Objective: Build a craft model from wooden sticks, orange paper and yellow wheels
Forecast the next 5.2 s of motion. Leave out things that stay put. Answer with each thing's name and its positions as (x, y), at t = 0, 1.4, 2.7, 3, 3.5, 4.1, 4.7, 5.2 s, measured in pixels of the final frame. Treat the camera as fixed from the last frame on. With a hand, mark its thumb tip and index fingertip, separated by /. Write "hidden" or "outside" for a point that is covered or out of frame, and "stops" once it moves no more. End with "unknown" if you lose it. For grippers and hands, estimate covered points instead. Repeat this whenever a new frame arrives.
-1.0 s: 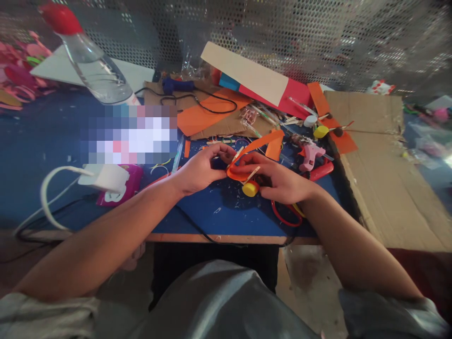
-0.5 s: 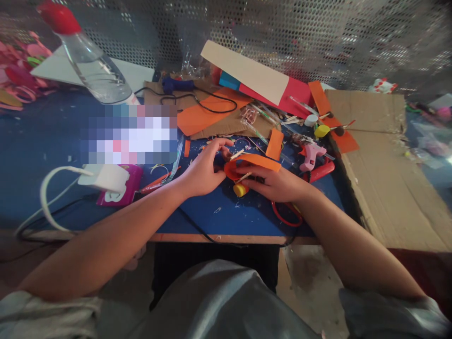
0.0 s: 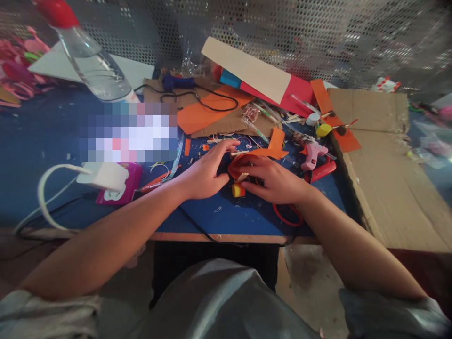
orange paper strip: (249, 155) (246, 154) (255, 160) (234, 185) (247, 176) (250, 174) (252, 174) (253, 170)
left hand: (224, 176)/(241, 145) (229, 167)/(232, 148) (231, 179)/(233, 148) (230, 179)/(234, 146) (227, 174)/(233, 145) stops
right hand: (240, 184)/(228, 177) (243, 179)/(236, 183) (245, 177)/(239, 175) (244, 179)/(240, 177) (241, 182)/(239, 175) (241, 182)/(237, 171) (241, 185)/(235, 168) (245, 179)/(239, 174)

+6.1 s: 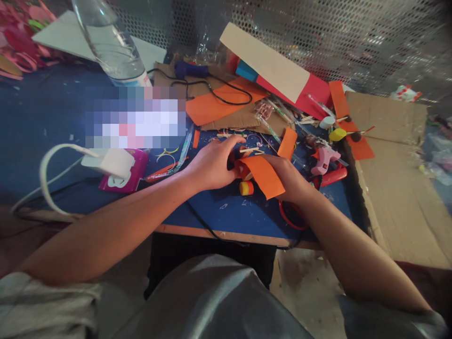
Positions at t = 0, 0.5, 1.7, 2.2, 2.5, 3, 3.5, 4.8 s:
orange paper strip: (261, 173) (265, 168) (261, 168) (256, 149) (256, 142) (254, 141) stops
wooden stick model with yellow wheel: (246, 183) (246, 182) (246, 182) (248, 183) (249, 182) (255, 181) (260, 181) (259, 181)
left hand: (238, 169)/(244, 143) (237, 169)/(244, 144) (239, 161)/(248, 138) (250, 152)/(249, 152) (250, 150)/(245, 153) (248, 148)/(244, 151) (246, 150)/(245, 148) (245, 151)/(246, 147)
right hand: (250, 185)/(244, 169) (250, 175)/(243, 167) (253, 176)/(247, 171) (251, 174)/(241, 167) (249, 174)/(240, 165) (250, 173)/(239, 164) (248, 171)/(239, 163) (252, 173)/(239, 164)

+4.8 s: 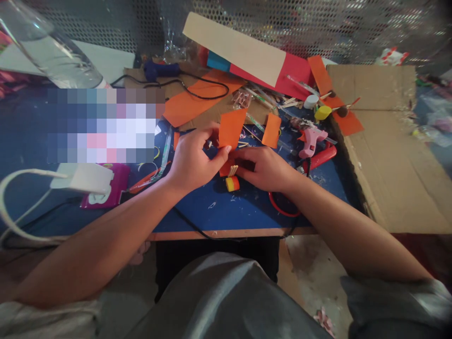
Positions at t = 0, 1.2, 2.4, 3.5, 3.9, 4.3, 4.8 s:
orange paper strip: (230, 135) (228, 141) (225, 146) (211, 130) (220, 138) (225, 145) (225, 143)
wooden stick model with yellow wheel: (232, 178) (216, 190) stops
scissors with red and yellow handles: (282, 201) (282, 201) (289, 101) (275, 146) (269, 150) (268, 154) (267, 153)
left hand: (223, 148)/(223, 143) (222, 149)/(223, 142) (223, 151)/(222, 141) (216, 144)/(201, 118) (218, 152)/(208, 121) (219, 157)/(215, 123) (222, 156)/(217, 124)
right hand: (237, 168)/(223, 161) (278, 176)/(275, 169) (259, 126)/(274, 105) (264, 156)/(257, 135) (267, 163)/(256, 148) (270, 162)/(255, 148) (277, 156)/(256, 149)

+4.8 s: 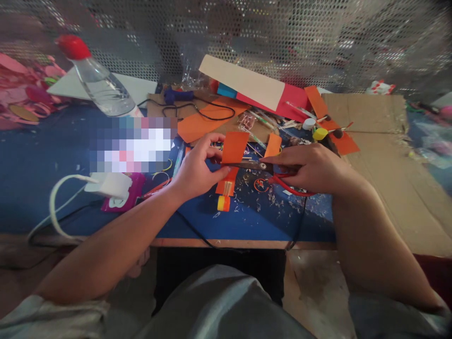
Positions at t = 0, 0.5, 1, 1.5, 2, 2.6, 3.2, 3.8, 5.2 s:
orange paper strip: (232, 158) (231, 159) (233, 162) (230, 176) (228, 172) stops
scissors with red and yellow handles: (269, 169) (269, 170) (267, 171) (268, 164) (263, 157) (260, 160) (258, 160) (256, 161) (252, 151)
left hand: (228, 169)/(225, 142) (226, 171)/(226, 142) (228, 171)/(226, 143) (231, 170)/(228, 142) (228, 166)/(227, 143) (227, 165)/(230, 157) (226, 166)/(230, 155) (221, 176)/(217, 151) (220, 175)/(221, 155)
right hand: (279, 171)/(259, 164) (276, 174)/(259, 166) (273, 176)/(255, 167) (269, 170)/(258, 159) (267, 162)/(261, 148) (263, 167)/(254, 153) (264, 167)/(254, 153) (264, 168)/(254, 154) (256, 163)/(253, 142)

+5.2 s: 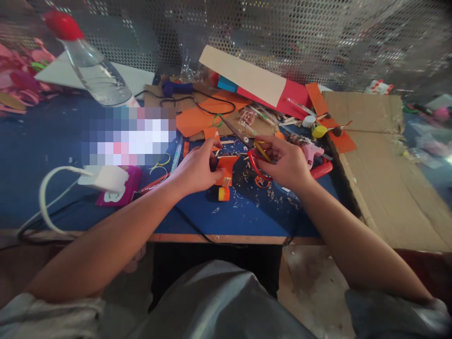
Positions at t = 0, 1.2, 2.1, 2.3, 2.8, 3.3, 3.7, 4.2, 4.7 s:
scissors with red and yellow handles: (252, 147) (264, 149) (272, 132) (279, 129) (280, 131) (278, 133) (269, 147) (258, 158) (252, 163)
right hand: (256, 159)/(254, 138) (263, 156)/(263, 146) (294, 130)/(266, 122) (314, 126)/(269, 121) (343, 126)/(271, 120) (339, 130)/(274, 128) (261, 149)/(268, 139) (259, 163)/(252, 155) (255, 170)/(249, 159)

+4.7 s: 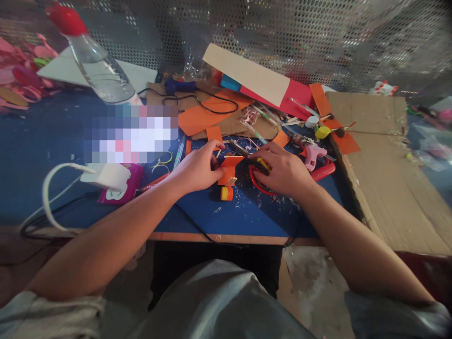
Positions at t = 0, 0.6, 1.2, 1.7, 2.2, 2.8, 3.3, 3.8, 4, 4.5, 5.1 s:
orange paper strip: (230, 167) (230, 167) (230, 165) (231, 165) (233, 156) (225, 128) (242, 147) (243, 151) (246, 148) stops
scissors with red and yellow handles: (255, 163) (255, 166) (256, 167) (261, 179) stops
left hand: (221, 171)/(224, 151) (222, 170)/(224, 151) (222, 172)/(225, 151) (222, 170)/(225, 150) (222, 160)/(228, 144) (226, 136)/(213, 141) (242, 156)/(228, 159) (235, 149)/(227, 151) (236, 148)/(225, 155) (236, 146)/(226, 152) (228, 142)/(228, 143)
right hand: (257, 170)/(251, 159) (251, 171)/(248, 162) (248, 169)/(245, 165) (248, 169)/(245, 166) (251, 165)/(247, 163) (252, 162)/(250, 162) (249, 171)/(254, 167) (260, 165)/(266, 164) (265, 159)/(271, 158) (258, 162)/(260, 151) (270, 154)/(272, 148)

